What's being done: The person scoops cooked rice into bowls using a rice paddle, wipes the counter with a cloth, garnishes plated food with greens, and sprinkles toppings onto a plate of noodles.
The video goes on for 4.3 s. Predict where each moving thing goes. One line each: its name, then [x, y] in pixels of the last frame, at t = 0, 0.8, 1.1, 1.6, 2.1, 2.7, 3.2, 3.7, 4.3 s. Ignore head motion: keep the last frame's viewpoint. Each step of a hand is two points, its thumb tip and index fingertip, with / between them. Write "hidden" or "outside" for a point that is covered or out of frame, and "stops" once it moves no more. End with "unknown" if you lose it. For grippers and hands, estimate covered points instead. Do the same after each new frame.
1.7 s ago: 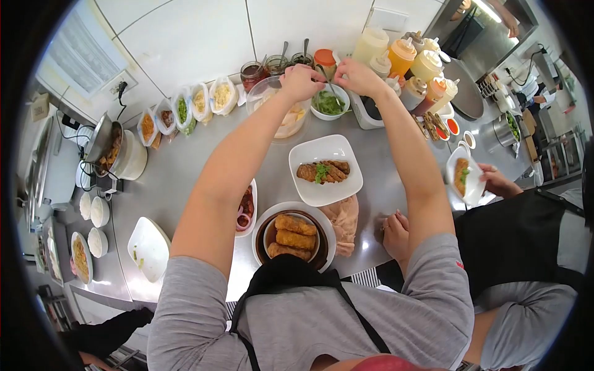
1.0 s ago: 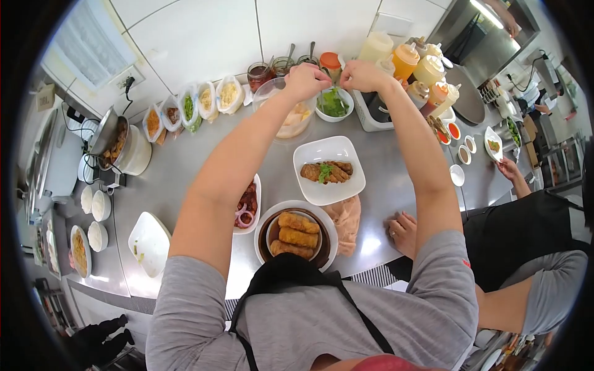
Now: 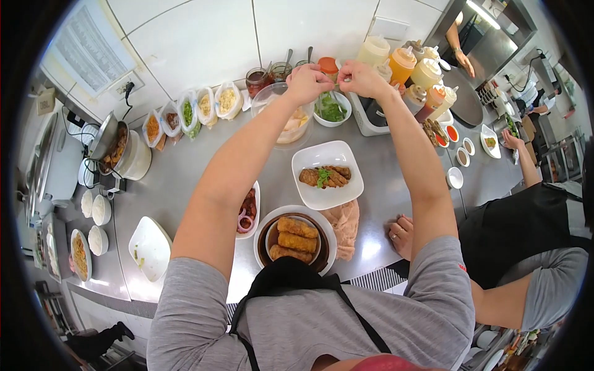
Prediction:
white plate of stir-fried noodles: [81, 255] [81, 255] [81, 255] [81, 255] [81, 255] [81, 255] [81, 255] [82, 257] [99, 264]
empty white square bowl: [149, 248] [149, 248] [149, 248] [149, 248] [149, 248] [152, 248] [121, 249] [116, 247] [116, 247]
sprig of green herbs: [329, 96] [323, 95] [324, 106] [263, 277] [303, 302] [349, 325] hidden hidden hidden
left hand: [331, 87]/[328, 82] [327, 84]/[324, 80] [308, 86]/[301, 77] [191, 265]/[187, 251] [163, 294]/[163, 283] [130, 296]/[131, 287] [93, 285]/[100, 280] [86, 276]/[87, 270] [91, 292]/[91, 275]
right hand: [343, 82]/[343, 80] [333, 81]/[331, 77] [349, 90]/[349, 83] [302, 230]/[300, 224] [225, 254]/[216, 244] [166, 253]/[168, 242] [125, 251]/[132, 242] [143, 238]/[152, 226] [127, 200]/[133, 196]

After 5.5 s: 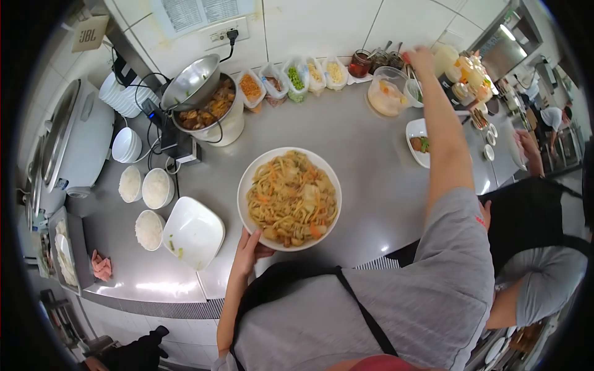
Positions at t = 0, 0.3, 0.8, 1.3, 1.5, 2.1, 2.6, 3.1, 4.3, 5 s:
metal tongs: hidden hidden [424, 91] [385, 63] [269, 86] [247, 125] [253, 113] [223, 85] [352, 123] [337, 209]
chunk of braised meat: hidden hidden hidden hidden hidden hidden hidden hidden [330, 126] [304, 190]
left hand: [259, 228]/[256, 217] [260, 234]/[252, 224] [254, 250]/[251, 238] unknown
right hand: [403, 53]/[411, 54] [402, 66]/[413, 67] [430, 86]/[432, 87] [402, 62]/[408, 63] [287, 86]/[294, 67] [267, 119]/[277, 100] [269, 116]/[279, 95] [232, 82]/[237, 68] [348, 130]/[360, 126] [340, 216]/[350, 195]

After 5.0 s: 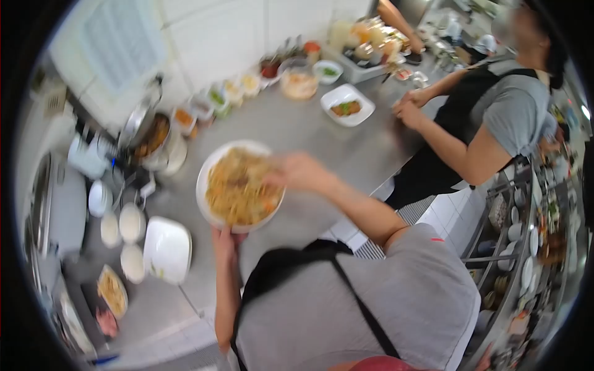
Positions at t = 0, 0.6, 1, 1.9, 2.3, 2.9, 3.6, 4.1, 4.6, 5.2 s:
white plate of stir-fried noodles: [240, 185] [277, 158] stops
metal tongs: [260, 172] [242, 211] [218, 228] [202, 204] stops
plastic bag of chopped green onions: [218, 98] [218, 98] [218, 98] [226, 116] [270, 118] [270, 113] [253, 106] [215, 95] stops
plastic bag of brown topping: [201, 109] [201, 109] [201, 109] [201, 109] [201, 109] [201, 109] [201, 109] [201, 109] [201, 107] [225, 121]
chunk of braised meat: [243, 179] [283, 144] [283, 144] [283, 144] [283, 144] [283, 144] hidden hidden hidden hidden
left hand: [230, 215]/[226, 207] [253, 206]/[266, 198] [216, 222]/[220, 215] [203, 117]/[221, 106] [251, 112]/[252, 105] [258, 108]/[254, 102] [237, 106]/[238, 104] [202, 119]/[205, 126] [200, 138]/[211, 134] [209, 108]/[223, 104]
right hand: [267, 178]/[272, 161] [266, 214]/[258, 201] [241, 95]/[244, 100] [237, 128]/[236, 118] [269, 110]/[268, 106] [274, 107]/[272, 104] [257, 103]/[263, 89] [217, 86]/[217, 67] [203, 114]/[206, 109] [234, 111]/[235, 102]

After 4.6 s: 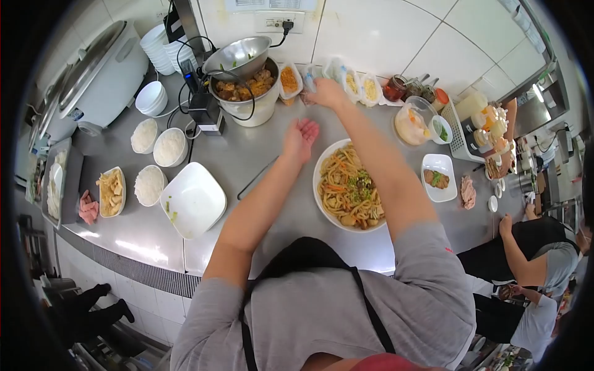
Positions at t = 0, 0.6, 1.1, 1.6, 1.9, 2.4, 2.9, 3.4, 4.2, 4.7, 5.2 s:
metal tongs: [256, 178] [256, 178] [256, 178] [256, 178] [256, 178] [256, 178] [256, 178] [256, 178] [261, 198] [278, 247] [323, 223]
plastic bag of brown topping: [312, 82] [336, 123] [377, 164] [384, 162] [383, 163] [379, 162] [340, 116] [323, 81] [305, 86] stops
small white dish of fried strips: [111, 192] [111, 192] [111, 192] [111, 192] [111, 192] [111, 192] [111, 192] [111, 192] [111, 192] [112, 190] [114, 231]
left hand: [296, 116]/[308, 118] [332, 101]/[345, 106] [391, 154]/[392, 139] [384, 149]/[390, 134] [378, 148]/[383, 137] [376, 150]/[377, 139] [333, 125]/[340, 124] [291, 135]/[296, 130] [127, 236]/[126, 232] [116, 201]/[116, 192] [106, 255]/[106, 238]
right hand: [311, 92]/[317, 89] [361, 131]/[366, 120] [399, 154]/[397, 149] [404, 155]/[403, 154] [406, 161]/[405, 159] [401, 150]/[399, 148] [372, 114]/[373, 111] [331, 74]/[336, 68] [253, 213]/[241, 203] [285, 231]/[280, 228] [334, 222]/[330, 213]

